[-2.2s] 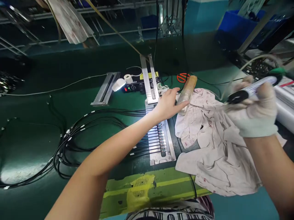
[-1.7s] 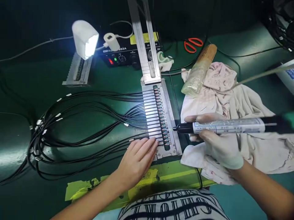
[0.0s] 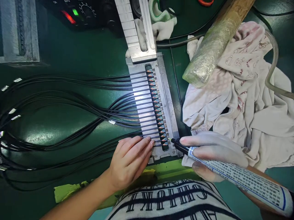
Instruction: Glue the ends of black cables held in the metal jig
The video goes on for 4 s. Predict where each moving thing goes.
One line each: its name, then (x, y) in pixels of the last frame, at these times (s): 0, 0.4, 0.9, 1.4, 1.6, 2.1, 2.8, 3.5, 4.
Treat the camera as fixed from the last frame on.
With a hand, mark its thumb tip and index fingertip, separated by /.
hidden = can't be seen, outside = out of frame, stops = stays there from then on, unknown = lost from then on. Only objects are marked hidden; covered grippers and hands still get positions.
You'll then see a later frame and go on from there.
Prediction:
pen-shaped glue dispenser with hose: (243, 178) (244, 176) (245, 177) (242, 174) (242, 175) (242, 173) (245, 175) (245, 175) (245, 180)
right hand: (193, 160)/(193, 157) (192, 158)/(193, 154) (192, 157)/(193, 154) (191, 158)/(193, 153) (192, 157)/(193, 154) (191, 156)/(192, 151) (192, 158)/(193, 153) (193, 159)/(193, 154) (191, 160)/(194, 158)

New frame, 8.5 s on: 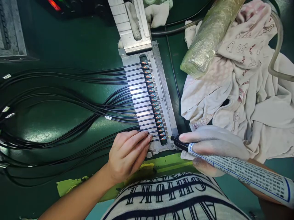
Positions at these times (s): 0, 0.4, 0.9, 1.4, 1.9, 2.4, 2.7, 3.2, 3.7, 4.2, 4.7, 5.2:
pen-shaped glue dispenser with hose: (244, 170) (245, 170) (245, 169) (243, 169) (246, 172) (250, 182) (249, 182) (249, 182) (249, 183) (250, 185) (251, 188) (249, 186)
left hand: (146, 144)/(154, 139) (146, 144)/(154, 139) (146, 144)/(154, 139) (146, 144)/(152, 139) (146, 144)/(151, 138) (146, 144)/(151, 139) (146, 144)/(152, 139) (150, 150)/(155, 143) stops
right hand: (192, 155)/(193, 153) (193, 154)/(194, 153) (190, 151)/(190, 150) (190, 152)/(192, 150) (189, 155)/(192, 153) (197, 164)/(196, 162) (193, 161)/(192, 158) (190, 161)/(193, 158) (190, 160)/(193, 160) (191, 160)/(194, 160) (190, 161)/(193, 161) (190, 160)/(192, 160)

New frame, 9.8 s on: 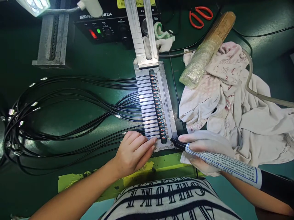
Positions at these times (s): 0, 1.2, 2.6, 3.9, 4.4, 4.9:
pen-shaped glue dispenser with hose: (234, 167) (233, 167) (230, 160) (232, 163) stops
right hand: (187, 155)/(188, 150) (185, 154)/(188, 150) (184, 150)/(187, 143) (185, 153)/(187, 146) stops

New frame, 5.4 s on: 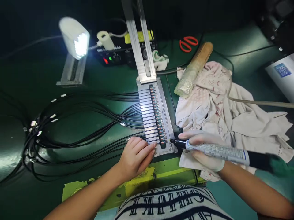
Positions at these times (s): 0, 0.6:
pen-shaped glue dispenser with hose: (227, 154) (279, 118)
plastic-wrapped wooden block: (194, 70) (204, 70)
left hand: (152, 150)/(157, 145) (200, 94)/(192, 68)
right hand: (188, 150)/(189, 144) outside/(273, 106)

